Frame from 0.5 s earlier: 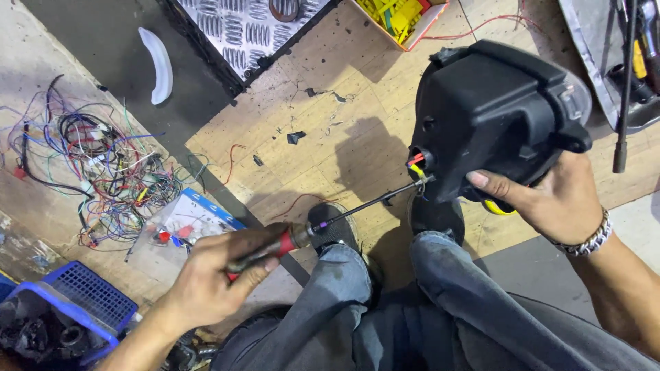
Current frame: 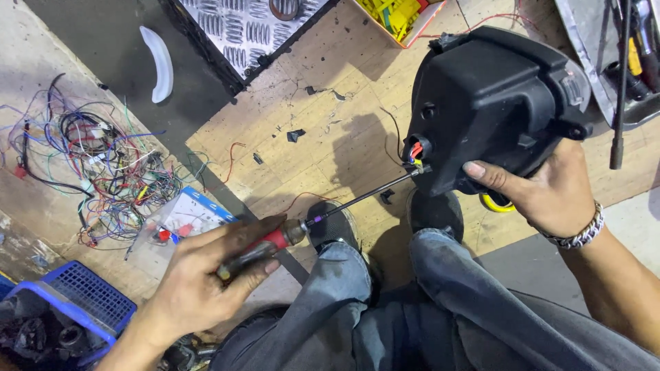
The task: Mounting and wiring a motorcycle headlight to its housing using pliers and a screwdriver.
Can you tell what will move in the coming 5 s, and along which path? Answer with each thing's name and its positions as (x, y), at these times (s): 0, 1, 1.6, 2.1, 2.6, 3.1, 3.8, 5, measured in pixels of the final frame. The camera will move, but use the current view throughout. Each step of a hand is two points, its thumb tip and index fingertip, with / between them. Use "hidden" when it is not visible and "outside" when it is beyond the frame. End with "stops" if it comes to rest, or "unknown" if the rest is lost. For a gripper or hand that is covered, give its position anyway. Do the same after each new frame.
black headlight housing with wires: (495, 111) (467, 127) (431, 119) (418, 124) (430, 103) (436, 97) (440, 93) (420, 130)
red-handled screwdriver: (309, 224) (308, 222) (316, 144) stops
left hand: (273, 267)/(267, 225) (277, 253)/(274, 221) (316, 173)/(300, 163) (360, 184)/(355, 176) (377, 207)/(400, 205) (373, 188)/(393, 198) (398, 232)/(415, 220) (379, 175)/(368, 155)
right hand: (469, 168)/(482, 137) (453, 176)/(469, 187) (457, 133)/(446, 129) (433, 136)/(435, 122) (450, 123)/(446, 102) (458, 117)/(445, 105) (462, 113)/(450, 104) (432, 163)/(442, 124)

